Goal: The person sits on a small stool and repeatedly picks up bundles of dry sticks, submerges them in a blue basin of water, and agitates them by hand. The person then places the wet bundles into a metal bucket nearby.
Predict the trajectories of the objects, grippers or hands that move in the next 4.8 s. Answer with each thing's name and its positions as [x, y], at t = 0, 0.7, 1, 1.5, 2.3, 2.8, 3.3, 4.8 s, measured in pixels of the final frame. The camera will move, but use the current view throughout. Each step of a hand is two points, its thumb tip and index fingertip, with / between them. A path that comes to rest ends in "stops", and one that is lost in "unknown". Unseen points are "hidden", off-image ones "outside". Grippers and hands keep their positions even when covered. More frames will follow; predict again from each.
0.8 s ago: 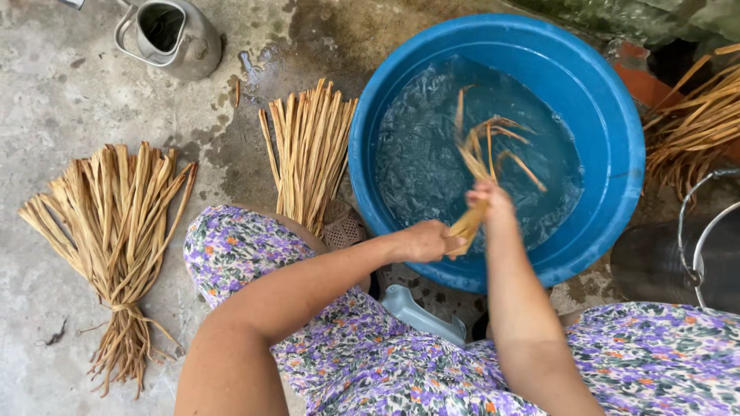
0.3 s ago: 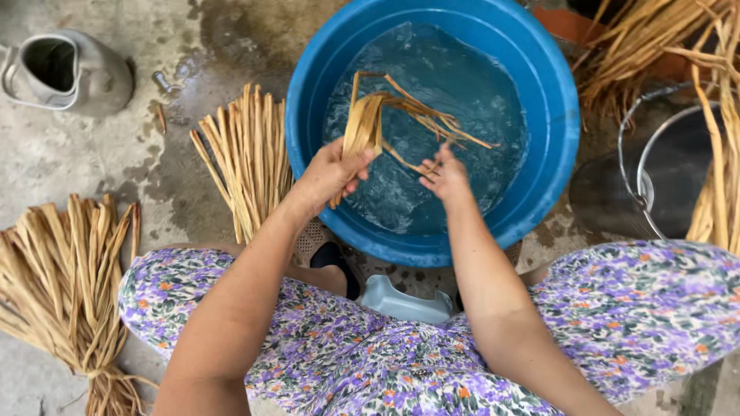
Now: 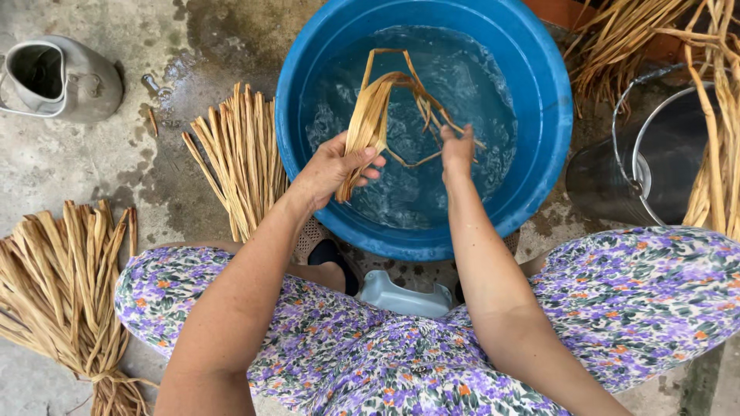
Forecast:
small bundle of tan dried stalks: [377, 92] [383, 95] [389, 94] [400, 96] [385, 101] [385, 98] [382, 93] [388, 122]
left hand: [373, 149]/[377, 144] [375, 142]/[393, 147] [378, 145]/[386, 146] [382, 151]/[386, 150] [378, 145]/[388, 160] [374, 146]/[380, 158] [361, 128]/[370, 145] [340, 174]/[343, 171]
right hand: [438, 114]/[459, 110] [393, 119]/[386, 117] [397, 118]/[392, 116] [409, 111]/[406, 106] [387, 125]/[380, 122] [380, 133]/[376, 122] [369, 135]/[371, 121] [491, 131]/[467, 151]

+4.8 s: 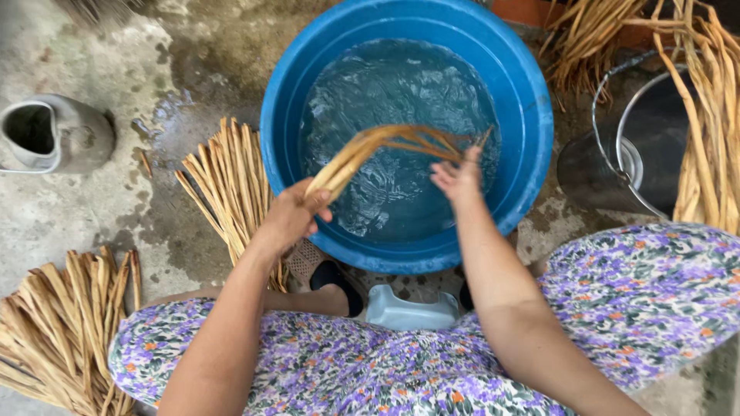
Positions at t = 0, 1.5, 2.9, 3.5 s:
small bundle of tan dried stalks: [373, 138] [377, 163] [410, 141] [391, 136]
left hand: [330, 195]/[334, 191] [313, 209]/[316, 220] [381, 188]/[379, 188] [370, 198]/[358, 198]
right hand: [475, 134]/[456, 155] [493, 136]/[480, 148] [468, 133]/[448, 143] [420, 173]/[427, 170]

